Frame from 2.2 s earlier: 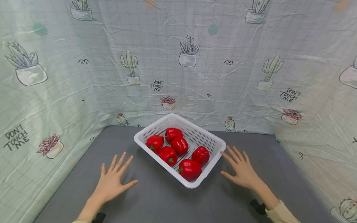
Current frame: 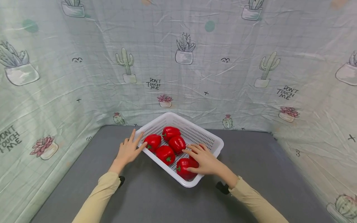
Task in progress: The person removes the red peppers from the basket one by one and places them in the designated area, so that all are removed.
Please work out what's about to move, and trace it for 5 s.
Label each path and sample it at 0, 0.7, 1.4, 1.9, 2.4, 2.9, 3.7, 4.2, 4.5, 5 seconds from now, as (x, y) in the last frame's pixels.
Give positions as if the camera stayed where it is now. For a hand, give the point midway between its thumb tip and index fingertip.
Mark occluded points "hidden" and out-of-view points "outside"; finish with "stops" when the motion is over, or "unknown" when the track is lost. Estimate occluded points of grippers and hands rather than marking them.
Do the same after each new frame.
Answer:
red bell pepper: (187, 168) (187, 168) (187, 168) (187, 168) (185, 166) (185, 162) (193, 155) (212, 150) (225, 148) (239, 146)
right hand: (184, 161) (180, 166) (178, 170) (178, 170) (178, 170) (178, 166) (187, 157) (206, 151) (221, 148) (237, 144)

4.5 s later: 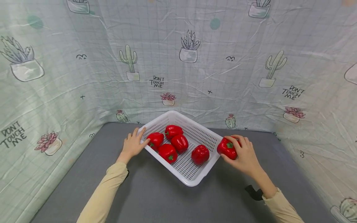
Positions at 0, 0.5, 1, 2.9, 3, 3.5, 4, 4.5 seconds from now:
red bell pepper: (228, 148) (243, 146) (247, 144) (240, 141) stops
right hand: (224, 148) (240, 144) (246, 141) (236, 137) stops

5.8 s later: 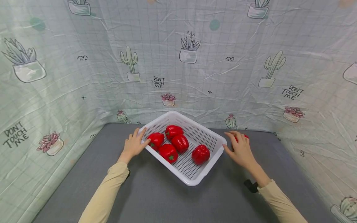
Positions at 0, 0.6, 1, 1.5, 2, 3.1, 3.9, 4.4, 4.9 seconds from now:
right hand: (224, 141) (209, 145) (203, 146) (198, 146) (194, 148) (194, 156) (193, 156) (191, 153) (192, 152)

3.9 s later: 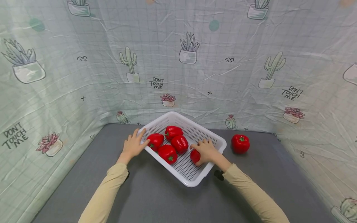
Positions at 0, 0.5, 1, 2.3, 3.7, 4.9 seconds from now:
red bell pepper: (199, 155) (197, 153) (197, 150) (208, 150) (232, 155) (258, 148)
right hand: (192, 157) (191, 154) (191, 153) (201, 153) (231, 156) (256, 146)

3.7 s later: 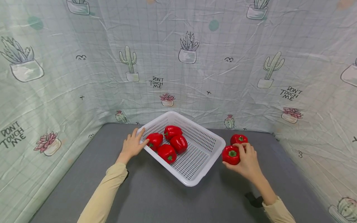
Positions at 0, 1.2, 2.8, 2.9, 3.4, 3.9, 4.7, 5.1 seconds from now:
red bell pepper: (231, 155) (257, 146) (258, 142) (258, 143) (257, 144) stops
right hand: (230, 155) (255, 145) (257, 138) (257, 139) (256, 142) (255, 146) stops

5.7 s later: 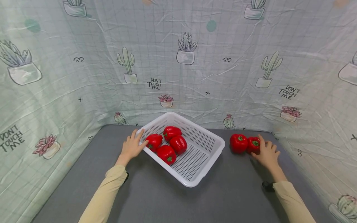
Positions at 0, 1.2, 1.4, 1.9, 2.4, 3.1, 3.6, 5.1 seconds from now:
right hand: (256, 144) (223, 140) (214, 138) (197, 127) (179, 119) (171, 125) (169, 132) (171, 142)

